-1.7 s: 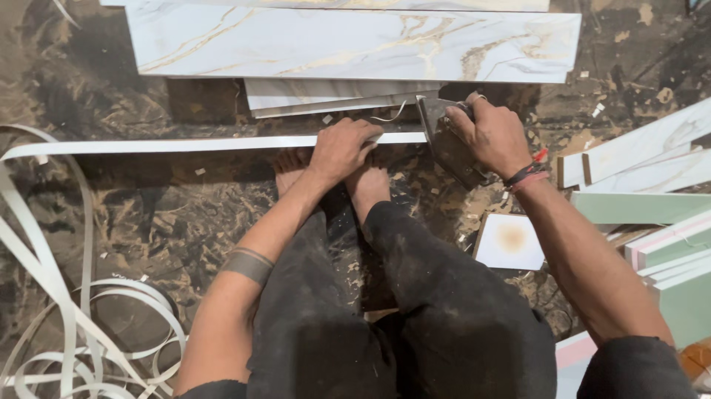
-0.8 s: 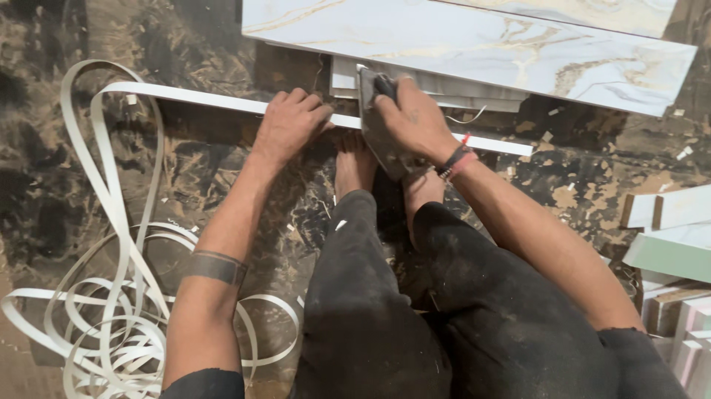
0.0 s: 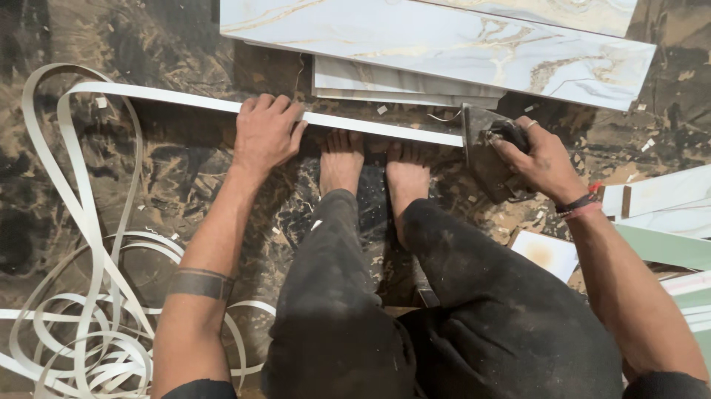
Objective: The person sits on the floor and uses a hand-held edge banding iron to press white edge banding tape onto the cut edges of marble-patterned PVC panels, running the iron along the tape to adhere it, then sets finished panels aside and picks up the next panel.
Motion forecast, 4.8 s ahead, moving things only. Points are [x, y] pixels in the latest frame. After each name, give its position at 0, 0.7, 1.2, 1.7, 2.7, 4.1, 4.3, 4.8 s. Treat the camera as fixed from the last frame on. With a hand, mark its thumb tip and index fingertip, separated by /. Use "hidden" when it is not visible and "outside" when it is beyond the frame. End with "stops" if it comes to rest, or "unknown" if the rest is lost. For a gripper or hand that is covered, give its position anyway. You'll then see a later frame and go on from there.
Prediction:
dark metal hand iron: [492, 153] [392, 151] [503, 167] [516, 149] [596, 248] [633, 272] stops
long marble-patterned panel: [311, 120] [329, 133] [388, 143] [388, 143] [399, 130] [421, 126] stops
long white edge banding tape: [100, 255] [159, 273] [243, 277] [243, 277] [217, 231] [234, 229] [226, 232] [221, 237]
left hand: [304, 125]/[299, 113] [315, 137]/[314, 123] [482, 298]/[495, 294] unknown
right hand: [496, 143]/[506, 135] [377, 145]/[379, 119] [489, 158]/[495, 131] [507, 152]/[510, 127] [590, 248]/[590, 237] [532, 151]/[536, 140] [532, 152]/[536, 143] [479, 132]/[484, 130]

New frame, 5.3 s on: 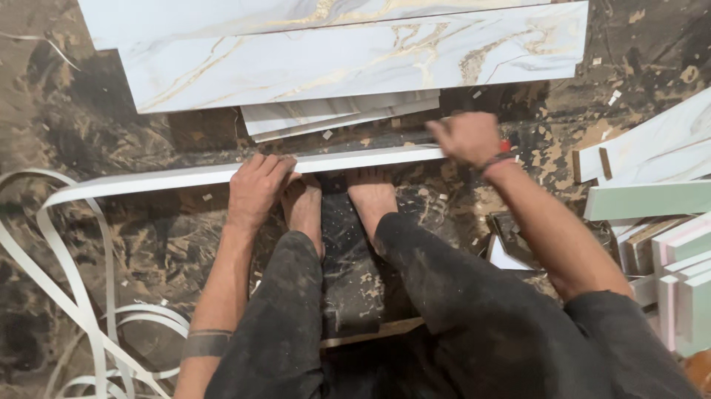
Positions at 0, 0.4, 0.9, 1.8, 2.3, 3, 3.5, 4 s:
long marble-patterned panel: [278, 167] [277, 172] [268, 170] [280, 171] [276, 175] [270, 177] stops
long white edge banding tape: [91, 327] [80, 340] [82, 347] [91, 340] [92, 352] [83, 366] [81, 370] [85, 360]
left hand: [297, 175]/[292, 161] [296, 180]/[290, 166] [315, 179]/[323, 138] [272, 179]/[277, 145] [271, 181]/[278, 149] [270, 186]/[275, 155] stops
right hand: [411, 119]/[438, 142] [339, 153]/[353, 144] [417, 167]/[417, 129] [288, 197]/[279, 137] [455, 134]/[462, 105] [482, 151]/[478, 153] [473, 156]/[483, 157] [482, 152]/[478, 147]

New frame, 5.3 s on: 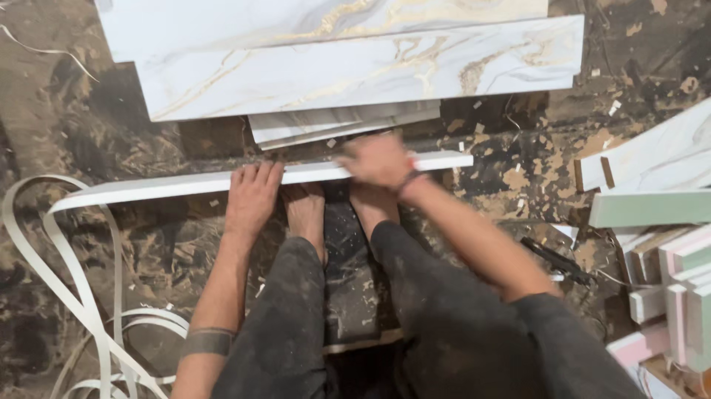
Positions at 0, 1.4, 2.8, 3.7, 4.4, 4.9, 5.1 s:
dark metal hand iron: [550, 260] [530, 256] [359, 183] [460, 177] [302, 194] [408, 171] [490, 166]
long marble-patterned panel: [283, 173] [418, 165] [434, 168] [422, 168] [411, 170] [461, 168] [456, 168]
long white edge banding tape: [98, 330] outside outside outside outside outside outside
left hand: [275, 182]/[279, 160] [335, 198]/[331, 182] [304, 188]/[304, 178] [305, 189]/[300, 181] [252, 194]/[253, 179] [288, 196]/[294, 185] [303, 196]/[307, 183]
right hand: [338, 158]/[353, 149] [536, 237]/[542, 230] [370, 149]/[377, 149] [481, 143]/[481, 146] [299, 159]/[318, 151] [426, 152]/[431, 145] [513, 134]/[511, 134]

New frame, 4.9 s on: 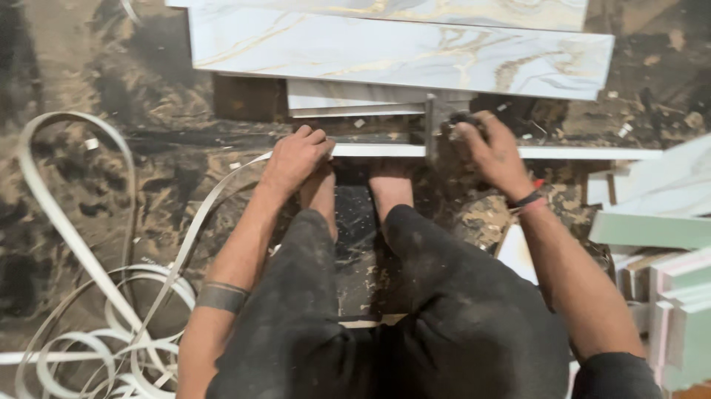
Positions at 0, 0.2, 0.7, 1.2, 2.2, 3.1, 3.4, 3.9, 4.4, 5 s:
dark metal hand iron: [448, 139] [521, 149] [452, 138] [348, 148] [340, 148] [341, 155] [337, 150] [357, 148] [508, 152] [539, 234]
long marble-patterned panel: [489, 152] [484, 151] [522, 151] [466, 150] [471, 153] [473, 155] [478, 155] [478, 155] [475, 153] [500, 154]
long white edge banding tape: [140, 330] [156, 326] [155, 324] [101, 336] [85, 349] [54, 368] [85, 356] [168, 275] stops
left hand: [320, 155]/[327, 146] [335, 157]/[340, 144] [334, 155]/[339, 143] [319, 152]/[318, 142] [313, 151]/[310, 142] [321, 151]/[315, 153] [263, 173]/[263, 175] [283, 173]/[279, 149] [330, 156]/[338, 145] [338, 158]/[340, 148]
right hand: [464, 127]/[467, 123] [545, 123]/[542, 124] [469, 120]/[473, 116] [343, 123]/[357, 124] [338, 123]/[344, 126] [332, 121]/[345, 127] [331, 124]/[344, 131] [354, 125]/[366, 125] [529, 124]/[530, 131] [556, 216]/[555, 223]

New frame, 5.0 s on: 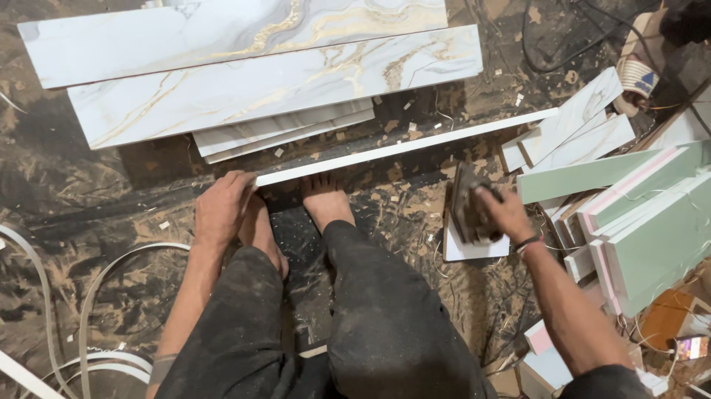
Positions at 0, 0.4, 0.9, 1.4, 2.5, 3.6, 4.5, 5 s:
dark metal hand iron: [471, 208] [467, 227] stops
long marble-patterned panel: [405, 146] [406, 144] [403, 140] [408, 145] [394, 147] [412, 139] [392, 161] [343, 122]
left hand: [254, 189]/[254, 178] [251, 184]/[250, 173] [247, 183]/[245, 175] [305, 187]/[301, 149] [259, 188]/[252, 172] [262, 190]/[257, 165] [245, 188]/[231, 179] [148, 189]/[130, 169]
right hand: [476, 188]/[480, 195] [472, 148]/[476, 153] [332, 131]/[338, 136] [334, 141]/[340, 140] [377, 109]/[391, 131] [362, 141]/[366, 110] [440, 136]/[434, 138] [386, 123]/[382, 118]

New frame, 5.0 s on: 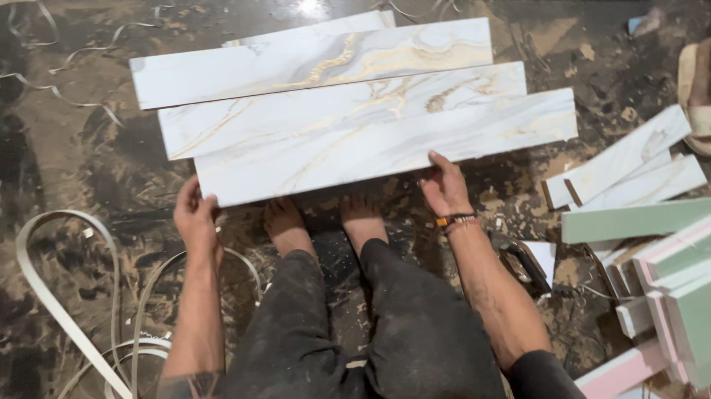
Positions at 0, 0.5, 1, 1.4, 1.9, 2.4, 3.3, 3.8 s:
long marble-patterned panel: [389, 147] [351, 126] stops
long marble-patterned panel: [317, 62] [317, 62] [321, 49] [320, 50] [321, 190] [317, 194] [304, 200] [267, 211]
long white edge banding tape: [114, 371] [114, 371] [114, 371] [90, 392] outside outside [150, 337] [132, 335]
left hand: [214, 197]/[202, 178] [161, 183]/[144, 176] [265, 288]/[254, 264] [260, 286]/[256, 270] [254, 296]/[249, 281] [276, 226]/[272, 208] [179, 232]/[176, 224] [312, 216]/[321, 192]
right hand: [431, 151]/[427, 146] [399, 115]/[406, 116] [357, 74]/[347, 13] [383, 52]/[387, 51] [395, 187]/[386, 179] [358, 193]/[351, 179] [462, 168]/[456, 157] [428, 183]/[424, 172]

